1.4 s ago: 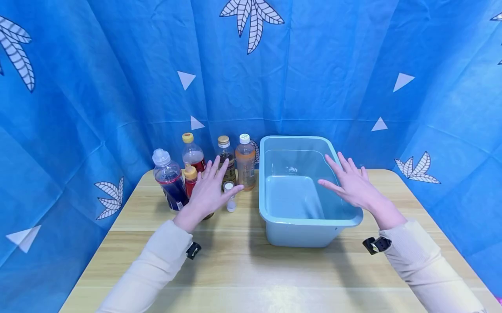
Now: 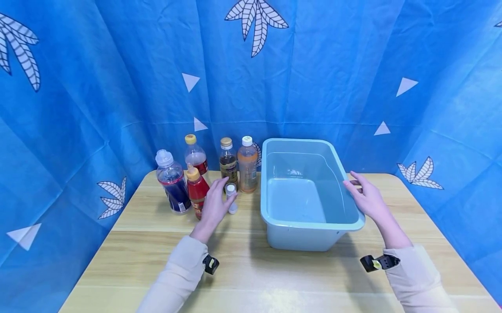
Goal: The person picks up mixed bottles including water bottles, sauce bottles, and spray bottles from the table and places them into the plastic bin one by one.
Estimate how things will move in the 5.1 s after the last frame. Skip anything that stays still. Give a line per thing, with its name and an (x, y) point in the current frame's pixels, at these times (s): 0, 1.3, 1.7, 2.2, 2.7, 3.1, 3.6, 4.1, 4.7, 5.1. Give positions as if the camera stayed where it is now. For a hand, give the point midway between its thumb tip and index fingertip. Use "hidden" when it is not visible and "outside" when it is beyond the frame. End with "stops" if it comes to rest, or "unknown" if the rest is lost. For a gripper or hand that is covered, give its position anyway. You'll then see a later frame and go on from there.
small clear spray bottle with white top: (232, 199) (232, 199) (232, 199) (232, 199) (232, 197) (234, 192) (236, 185) (240, 173) (258, 156) (271, 148)
left hand: (229, 185) (228, 189) (229, 190) (229, 191) (229, 189) (232, 184) (235, 176) (240, 164) (260, 146) (273, 137)
right hand: (347, 176) (347, 182) (346, 182) (347, 184) (347, 186) (346, 188) stops

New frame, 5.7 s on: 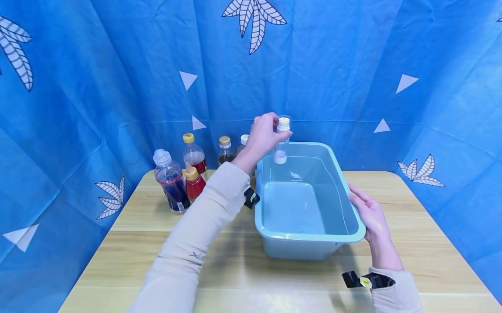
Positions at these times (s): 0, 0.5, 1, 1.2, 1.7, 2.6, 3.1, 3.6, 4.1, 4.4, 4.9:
small clear spray bottle with white top: (282, 141) (287, 143) (290, 148) (291, 150) (294, 158) (301, 167) (304, 167) (306, 170) (305, 172) (303, 172) (303, 176)
left hand: (283, 128) (287, 132) (290, 138) (291, 140) (294, 148) (302, 159) (305, 160) (307, 162) (305, 165) (303, 165) (303, 169)

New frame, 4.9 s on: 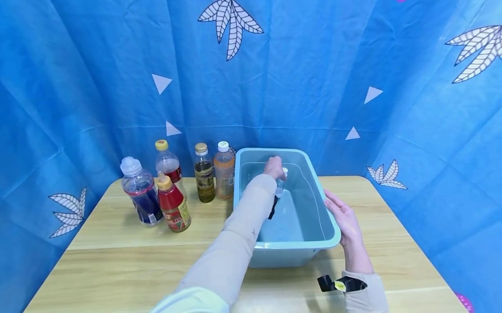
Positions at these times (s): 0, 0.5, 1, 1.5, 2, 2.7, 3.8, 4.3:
left hand: (281, 175) (281, 179) (282, 179) (283, 179) (284, 177) (282, 171) (283, 156) (286, 163)

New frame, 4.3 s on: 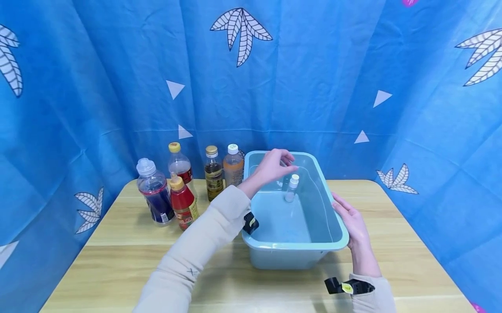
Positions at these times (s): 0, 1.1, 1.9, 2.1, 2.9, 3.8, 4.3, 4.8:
left hand: (294, 165) (270, 173) (238, 187) (227, 189) (184, 192) (172, 187) (172, 183) (172, 182)

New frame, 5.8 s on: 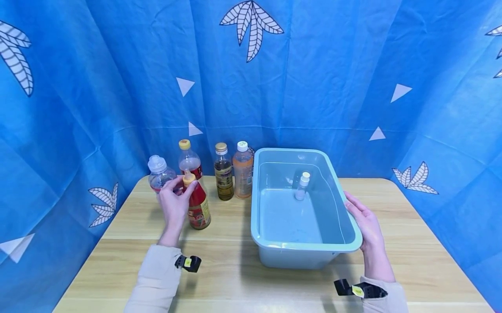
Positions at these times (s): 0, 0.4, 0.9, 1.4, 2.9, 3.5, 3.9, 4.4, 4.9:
red sauce bottle with yellow nozzle cap: (196, 202) (197, 201) (201, 195) (209, 186) (244, 147) (271, 143) (285, 148) (296, 157) (303, 169)
left hand: (185, 178) (187, 176) (193, 168) (202, 159) (247, 112) (278, 109) (292, 115) (303, 126) (309, 139)

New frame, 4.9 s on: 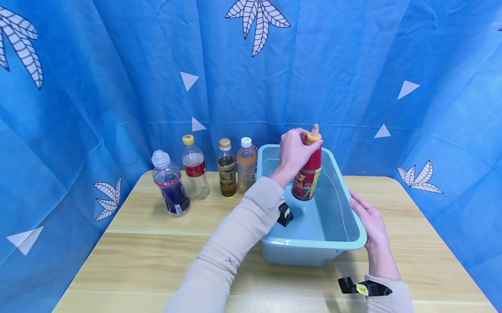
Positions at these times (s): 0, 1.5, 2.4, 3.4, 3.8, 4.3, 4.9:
red sauce bottle with yellow nozzle cap: (308, 168) (312, 187) (315, 192) stops
left hand: (314, 137) (316, 162) (321, 168) (320, 171) (319, 169) (317, 162) (314, 151)

